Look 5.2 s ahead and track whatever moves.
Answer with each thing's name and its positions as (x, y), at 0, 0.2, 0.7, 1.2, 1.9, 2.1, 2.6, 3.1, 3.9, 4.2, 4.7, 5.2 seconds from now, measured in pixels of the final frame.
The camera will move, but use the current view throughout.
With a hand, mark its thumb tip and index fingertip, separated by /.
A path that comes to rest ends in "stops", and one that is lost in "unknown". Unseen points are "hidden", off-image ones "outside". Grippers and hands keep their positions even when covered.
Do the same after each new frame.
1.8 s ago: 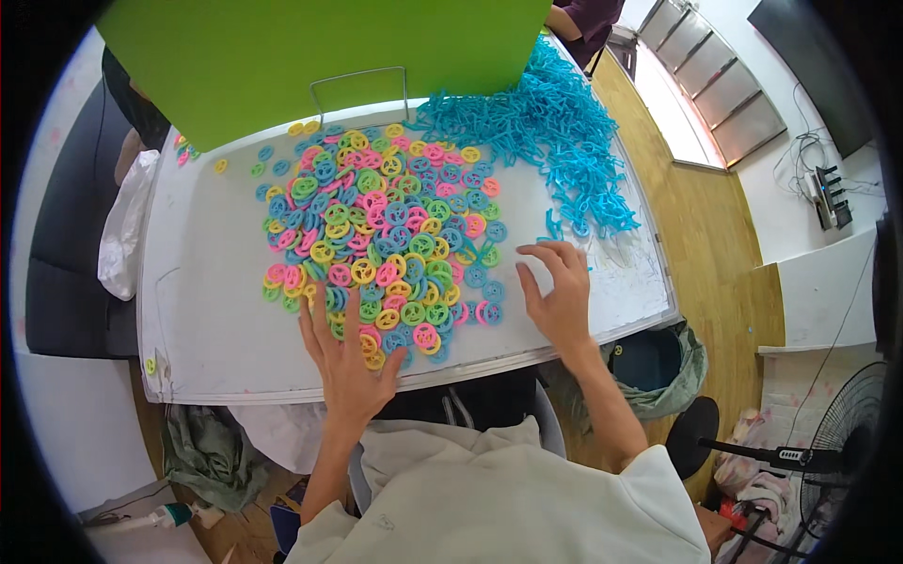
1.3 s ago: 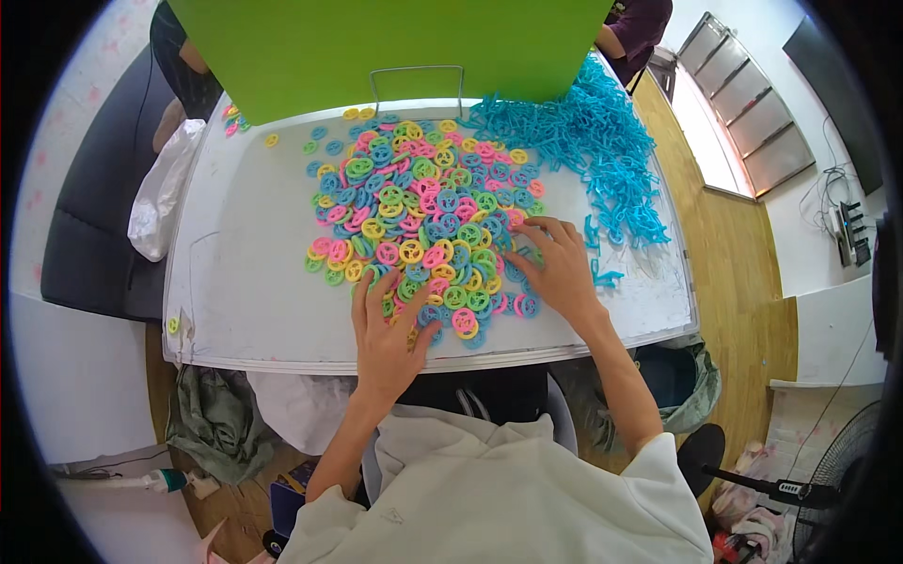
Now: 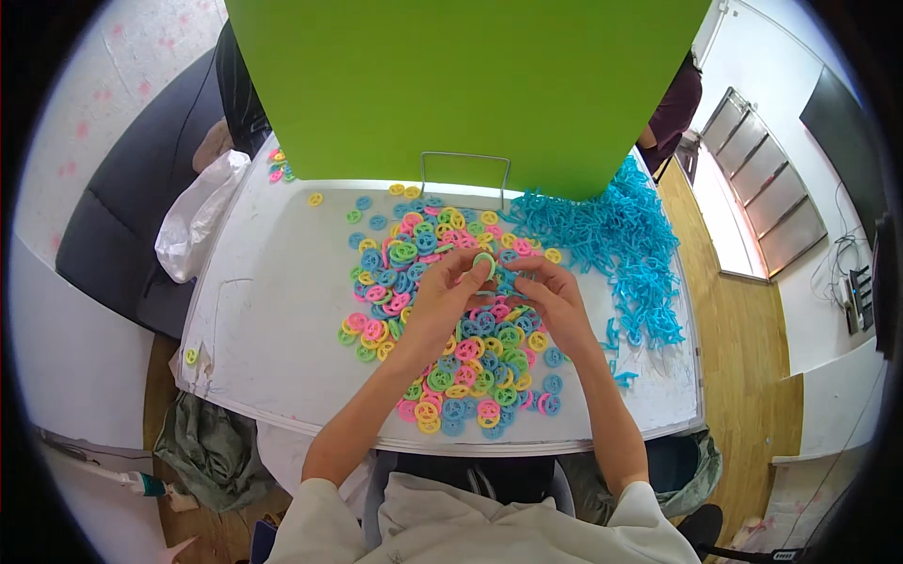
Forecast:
teal toy bicycle frame: (508, 278) (508, 281) (514, 285) (517, 283) (521, 281) (516, 285) (513, 283) (516, 282) (557, 275) (550, 264) (539, 265) (535, 280)
green toy wheel: (484, 265) (483, 268) (482, 274) (482, 275) (497, 280) (499, 284) (500, 284) (493, 285) hidden hidden hidden hidden
left hand: (485, 259)/(491, 255) (483, 262)/(489, 260) (484, 268)/(489, 265) (479, 266)/(488, 267) (482, 282)/(498, 269) (481, 284)/(499, 270) (483, 284)/(498, 269) (491, 285)/(494, 274) (507, 331)/(504, 312) (504, 336)/(507, 319) (507, 316)/(511, 303) (491, 276)/(495, 266)
right hand: (519, 281)/(507, 263) (517, 284)/(506, 266) (511, 292)/(510, 272) (517, 287)/(512, 277) (516, 286)/(510, 281) (518, 283)/(504, 285) (521, 279)/(507, 286) (514, 277)/(516, 270) (540, 270)/(530, 259) (540, 264)/(537, 250) (539, 267)/(535, 259) (520, 281)/(520, 278)

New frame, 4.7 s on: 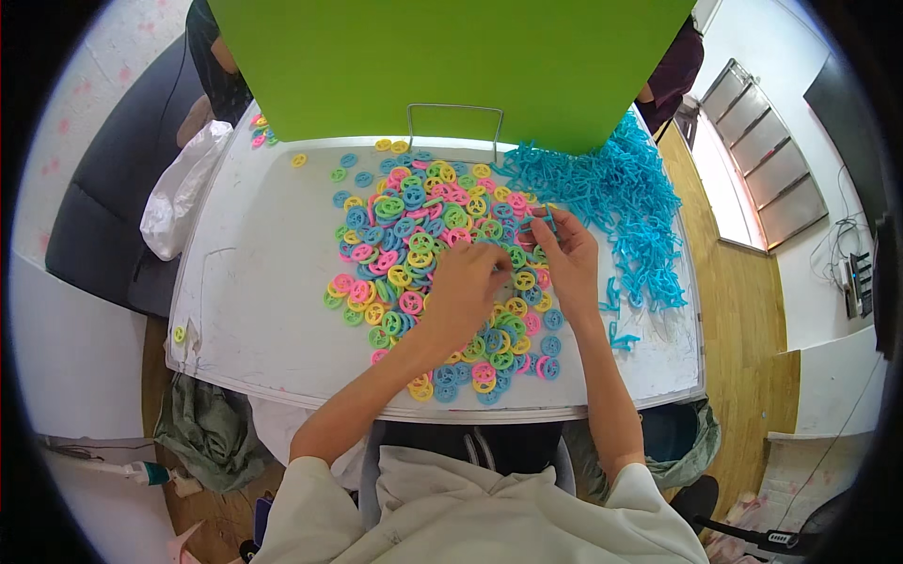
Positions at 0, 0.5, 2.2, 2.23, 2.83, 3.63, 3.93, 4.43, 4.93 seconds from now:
teal toy bicycle frame: (538, 221) (533, 237) (512, 250) (511, 249) (509, 251) (406, 287) (301, 282) stops
green toy wheel: hidden (486, 236) (488, 235) (487, 234) (485, 242) (376, 298) (279, 298) stops
white woven sack: (279, 430) (279, 430) (279, 430) (279, 430) (279, 430) (279, 430) (279, 430) (268, 448) (289, 455)
left hand: (503, 275)/(507, 261) (485, 232)/(490, 221) (479, 240)/(485, 232) (479, 239)/(485, 232) (481, 257)/(482, 248) (370, 299)/(367, 282) (229, 408)/(216, 410) (279, 477)/(277, 474) (250, 417)/(224, 404)
right hand: (537, 223)/(532, 215) (517, 238)/(517, 235) (498, 252)/(506, 246) (498, 252)/(506, 245) (504, 251)/(509, 240) (396, 294)/(390, 279) (292, 291)/(292, 276) (291, 455)/(269, 435) (339, 494)/(330, 486)

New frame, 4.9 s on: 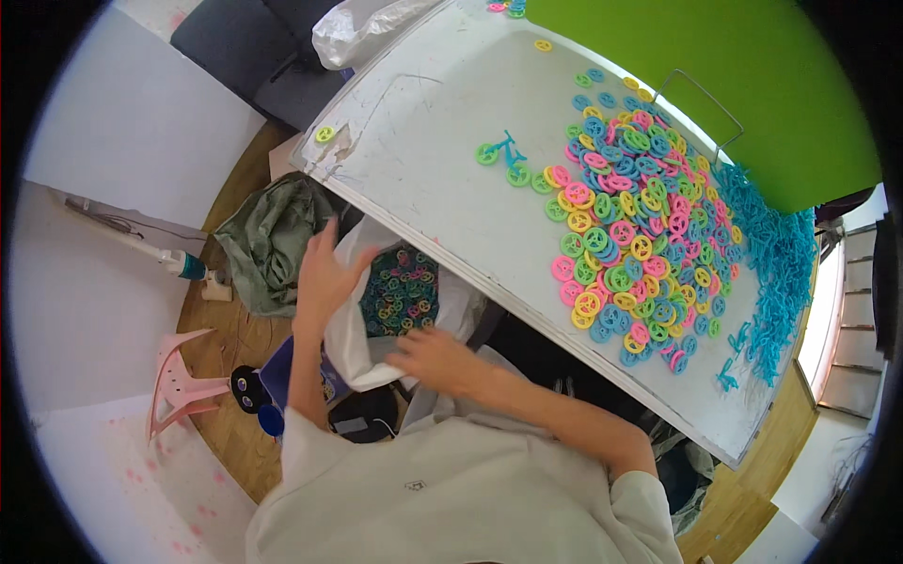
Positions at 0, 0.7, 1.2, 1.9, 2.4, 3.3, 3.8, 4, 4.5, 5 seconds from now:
white woven sack: (395, 310) (367, 323) (376, 286) (391, 293) (394, 290) (377, 286) (385, 296) (362, 313) (342, 323) (351, 334)
left hand: (359, 251)/(334, 226) (263, 270)/(260, 244) (299, 217)/(297, 216) (339, 216)/(311, 183) (347, 207)/(314, 177) (294, 240)/(305, 223) (313, 183)/(306, 165) (283, 239)/(272, 218) (274, 308)/(249, 282) (337, 232)/(330, 211)
right hand: (405, 373)/(401, 360) (388, 416)/(384, 412) (433, 337)/(429, 332) (428, 345)/(414, 307) (423, 342)/(416, 289) (436, 328)/(428, 301) (374, 393)/(377, 388) (351, 414)/(353, 408) (362, 403)/(335, 382) (378, 429)/(378, 423)

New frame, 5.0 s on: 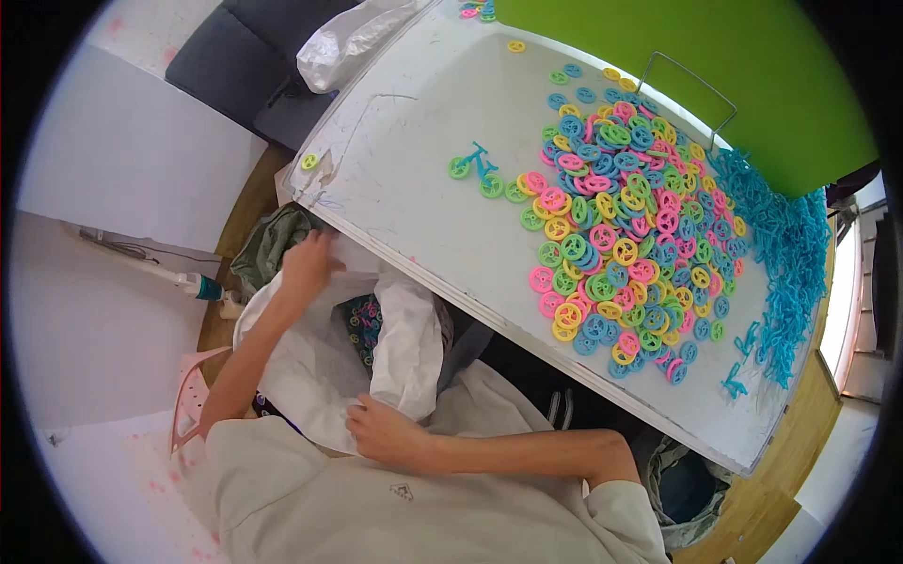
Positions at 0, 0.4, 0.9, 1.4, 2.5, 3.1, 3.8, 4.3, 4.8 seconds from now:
teal toy bicycle frame: (481, 161) (481, 161) (481, 161) (481, 161) (481, 161) (481, 161) (467, 172) (433, 175) (433, 175)
green toy wheel: (491, 185) (491, 185) (491, 185) (491, 185) (491, 185) (491, 185) (469, 185) (443, 194) (443, 194)
white woven sack: (346, 352) (328, 332) (344, 299) (346, 303) (380, 313) (393, 315) (396, 283) stops
pile of colorful toy wheels: (632, 233) (632, 233) (632, 233) (632, 233) (632, 233) (632, 233) (633, 224) (633, 233) (607, 225)
left hand: (330, 255)/(323, 236) (228, 217)/(228, 211) (273, 215)/(269, 198) (288, 232)/(268, 187) (379, 261)/(381, 236) (386, 250)/(383, 224) (456, 195)/(463, 162) (574, 242)/(567, 175) (587, 79)/(584, 58)
right hand: (375, 441)/(376, 436) (387, 444)/(385, 437) (428, 362)/(419, 354) (420, 356)/(401, 331) (433, 320)/(410, 270) (500, 409)/(475, 361) (597, 339)/(595, 296) (671, 184)/(676, 160) (586, 107)/(590, 102)

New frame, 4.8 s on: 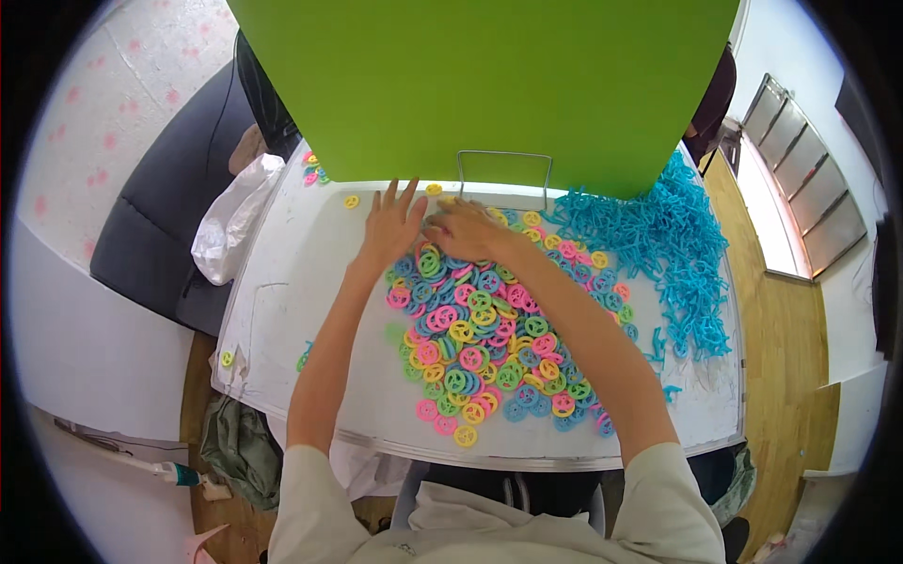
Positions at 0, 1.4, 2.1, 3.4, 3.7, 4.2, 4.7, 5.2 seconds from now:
teal toy bicycle frame: hidden (598, 238) (586, 279) (581, 305) (580, 304) (577, 306) (581, 307) (553, 330)
yellow toy wheel: hidden (476, 223) (533, 292) (547, 305) (547, 305) (548, 304) (547, 305) (526, 323)
left hand: (426, 207)/(421, 186) (480, 227)/(479, 219) (531, 287)/(530, 278) (532, 305)/(548, 289) (534, 307)/(547, 291) (531, 311)/(540, 291) (540, 311)/(550, 286) (526, 301)/(528, 282)
right hand: (434, 233)/(441, 221) (598, 247)/(598, 231) (584, 281)/(581, 270) (560, 312)/(562, 301) (561, 311)/(560, 303) (564, 307)/(557, 304) (562, 314)/(569, 295) (600, 286)/(590, 278)

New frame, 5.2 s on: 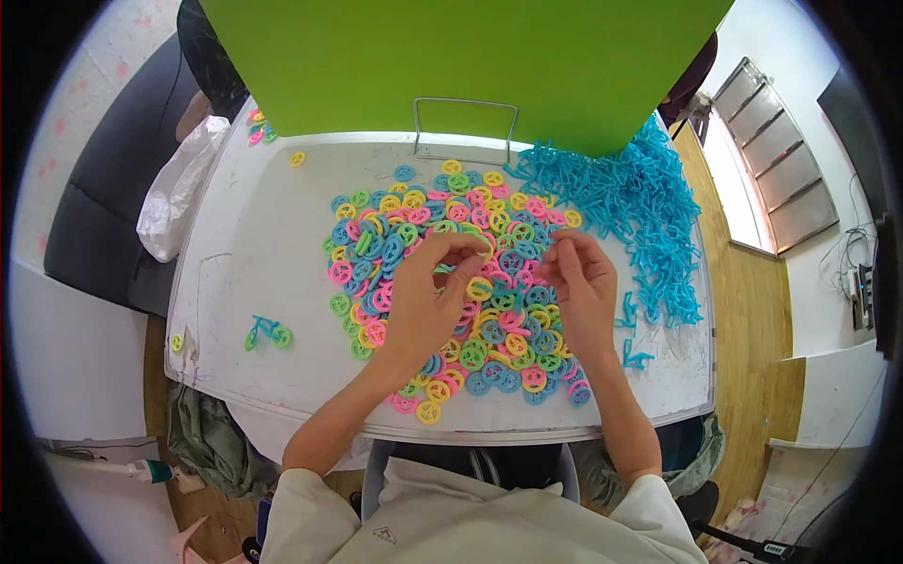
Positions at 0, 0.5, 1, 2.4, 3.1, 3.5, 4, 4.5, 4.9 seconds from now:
teal toy bicycle frame: (511, 296) (506, 244) (536, 252) (522, 271) (515, 283) (514, 294) (505, 282) (276, 283) (239, 315)
yellow toy wheel: (480, 289) (463, 259) (533, 289) hidden (514, 313) (512, 325) (402, 311) (298, 295) (257, 308)
yellow toy wheel: hidden hidden (446, 289) (485, 271) (491, 270) (493, 276) (488, 279) (254, 304) (237, 336)
left hand: (480, 264)/(480, 243) (482, 276)/(482, 254) (459, 304)/(459, 281) (485, 267)/(477, 258) (483, 265)/(490, 251) (487, 271)/(494, 255) (486, 270)/(494, 256) (240, 280)/(252, 268) (222, 330)/(218, 316)
right hand: (563, 247)/(551, 238) (539, 259)/(535, 236) (553, 250)/(539, 231) (508, 275)/(505, 267) (509, 282)/(510, 265) (505, 284)/(510, 274) (504, 284)/(511, 266) (605, 222)/(609, 207) (608, 216)/(610, 203)

